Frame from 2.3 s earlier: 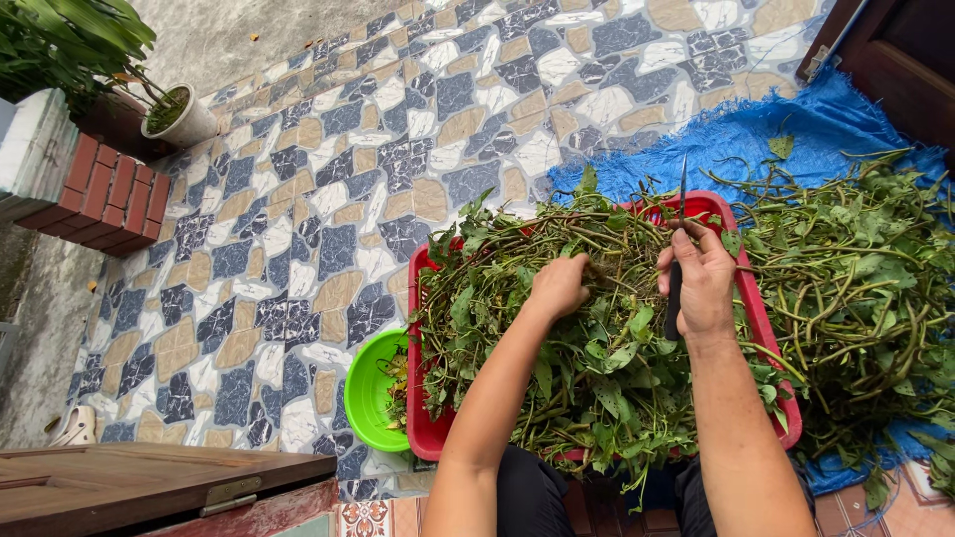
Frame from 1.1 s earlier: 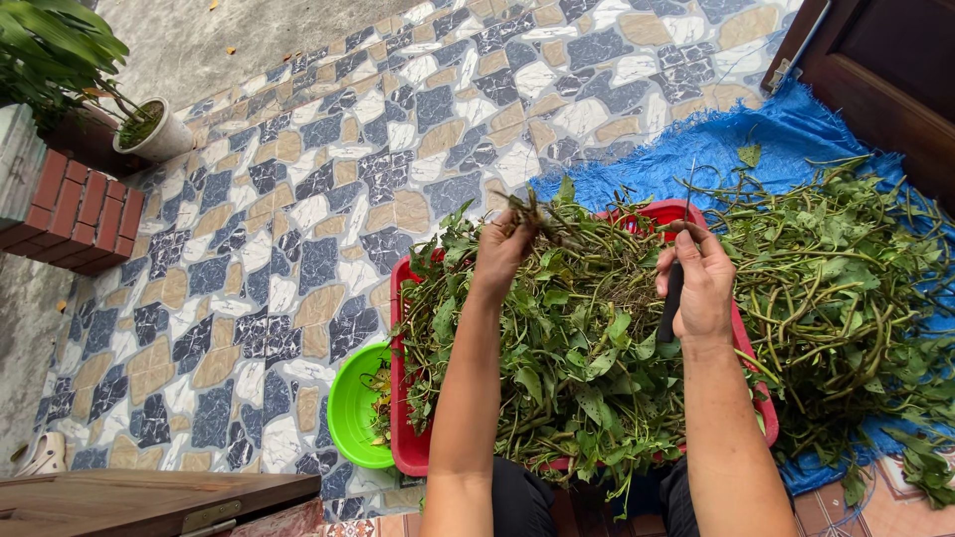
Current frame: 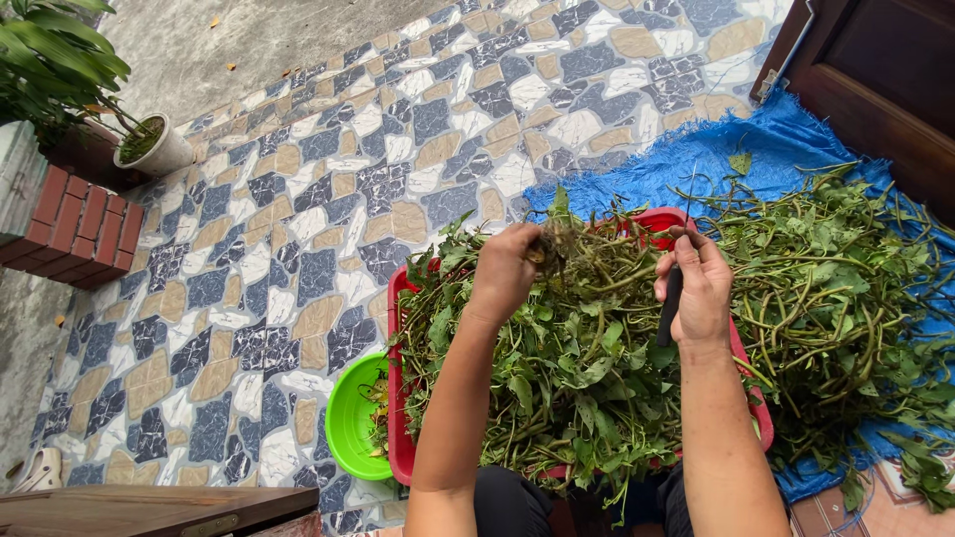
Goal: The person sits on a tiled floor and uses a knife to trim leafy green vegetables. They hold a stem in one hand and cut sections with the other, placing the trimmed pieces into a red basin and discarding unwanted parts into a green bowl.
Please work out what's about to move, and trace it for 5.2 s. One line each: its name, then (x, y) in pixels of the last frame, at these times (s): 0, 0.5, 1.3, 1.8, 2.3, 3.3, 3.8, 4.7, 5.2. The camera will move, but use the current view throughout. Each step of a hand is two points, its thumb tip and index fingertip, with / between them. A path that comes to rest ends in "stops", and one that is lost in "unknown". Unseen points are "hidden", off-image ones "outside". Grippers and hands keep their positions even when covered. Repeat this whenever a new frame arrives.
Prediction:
black-handled knife: (677, 265) (681, 261) (678, 260) (673, 263) (625, 283) (654, 262) (659, 264) (667, 253) (658, 257)
bunch of stems with brown roots: (548, 248) (569, 244) (553, 228) (545, 243) (546, 257) (582, 279) (557, 259) (554, 223) (560, 216)
left hand: (530, 247)/(543, 230) (565, 255)/(563, 254) (552, 241)/(561, 223) (538, 246)/(556, 227) (532, 234)/(549, 229) (586, 296)/(571, 283) (553, 271)/(554, 251) (564, 233)/(569, 220) (579, 218)/(580, 226)
right hand: (685, 239)/(675, 233) (686, 239)/(674, 233) (683, 238)/(671, 232) (670, 241)/(666, 232) (596, 284)/(593, 283) (630, 262)/(628, 255) (636, 258)/(638, 253) (647, 249)/(648, 245) (637, 257)/(630, 245)

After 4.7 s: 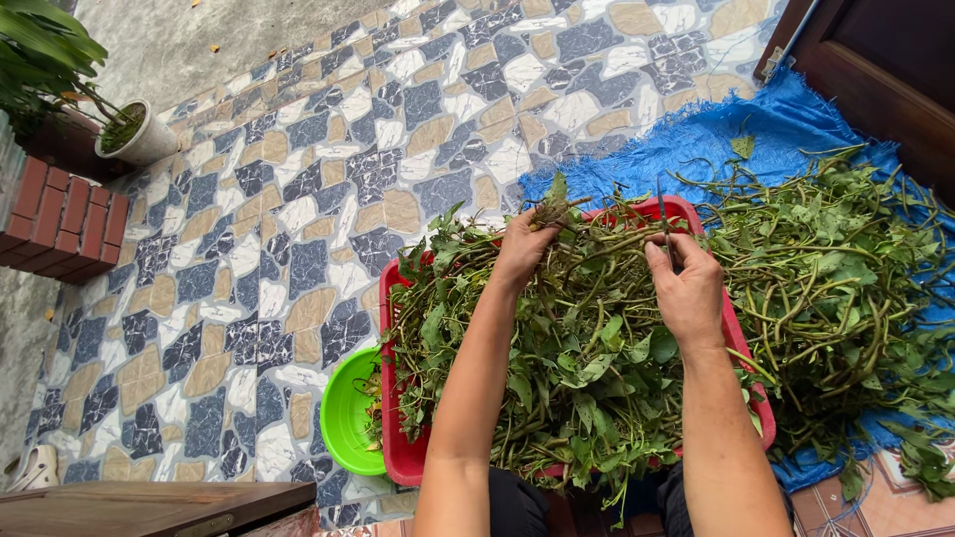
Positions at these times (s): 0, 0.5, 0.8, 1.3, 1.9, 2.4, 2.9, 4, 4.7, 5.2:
black-handled knife: (670, 251) (660, 255) (676, 252) (679, 254) (650, 259) (620, 279) (634, 277) (634, 276) (612, 295) (630, 280)
bunch of stems with brown roots: (551, 216) (556, 212) (595, 251) (544, 210) (523, 231) (526, 225) (561, 276) (543, 237) (521, 235) (528, 242)
left hand: (561, 227)/(565, 213) (576, 213)/(578, 222) (608, 265)/(599, 245) (551, 216)/(559, 213) (521, 216)/(530, 228) (543, 218)/(546, 222) (548, 276)/(558, 267) (559, 232)/(563, 236) (542, 234)/(538, 229) (532, 232)/(554, 222)
right hand: (649, 247)/(650, 241) (637, 254)/(630, 242) (650, 248)/(643, 239) (656, 247)/(651, 238) (624, 259)/(616, 250) (598, 285)/(601, 294) (612, 280)/(611, 280) (612, 276)/(607, 281) (592, 291)/(592, 288) (602, 278)/(598, 278)

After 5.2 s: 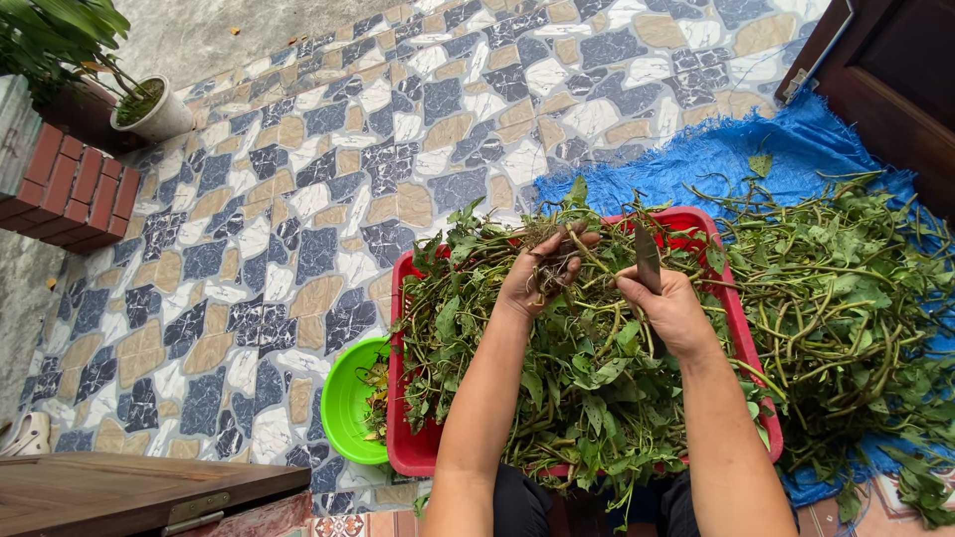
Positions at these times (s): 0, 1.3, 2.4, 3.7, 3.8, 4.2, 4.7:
black-handled knife: (651, 286) (618, 300) (637, 292) (630, 296) (630, 296) (627, 295) (642, 287)
bunch of stems with brown roots: (549, 243) (553, 252) (557, 253) (568, 253) (568, 253) (551, 233) (585, 276)
left hand: (555, 234)/(577, 225) (551, 220)/(559, 225) (551, 242)/(575, 236) (587, 247)/(595, 252) (583, 247)/(589, 252) (561, 233)/(567, 231) (591, 282)/(597, 274)
right hand: (623, 283)/(618, 283) (594, 306)/(594, 311) (612, 299)/(611, 298) (604, 296)/(604, 303) (606, 297)/(605, 304) (600, 302)/(601, 311) (613, 282)/(613, 283)

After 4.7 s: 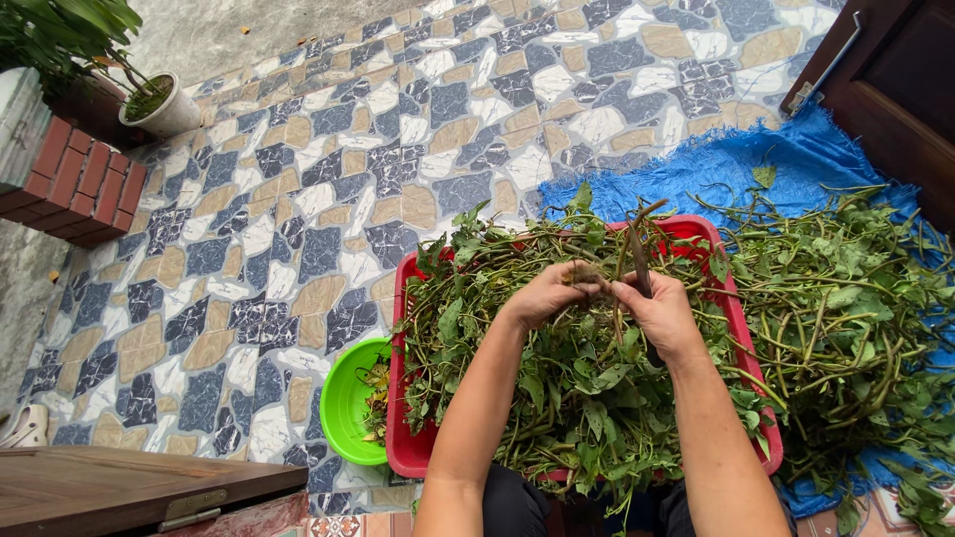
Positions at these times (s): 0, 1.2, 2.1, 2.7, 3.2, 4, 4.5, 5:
black-handled knife: (645, 289) (655, 282) (636, 286) (674, 282) (733, 279) (709, 276) (699, 276) (692, 277)
bunch of stems with brown roots: (588, 277) (587, 247) (594, 244) (602, 280) (581, 278) (581, 247) (576, 286) (547, 223)
left hand: (593, 284)/(600, 276) (595, 245)/(597, 242) (600, 245)/(598, 241) (623, 288)/(622, 294) (568, 280)/(566, 276) (578, 263)/(586, 249) (570, 281)/(564, 277) (548, 225)/(556, 213)
right hand: (616, 284)/(615, 285) (623, 284)/(632, 289) (615, 295)/(627, 298) (653, 264)/(654, 268) (732, 253)/(725, 246) (703, 255)/(696, 251) (689, 256)/(688, 253) (683, 257)/(677, 254)

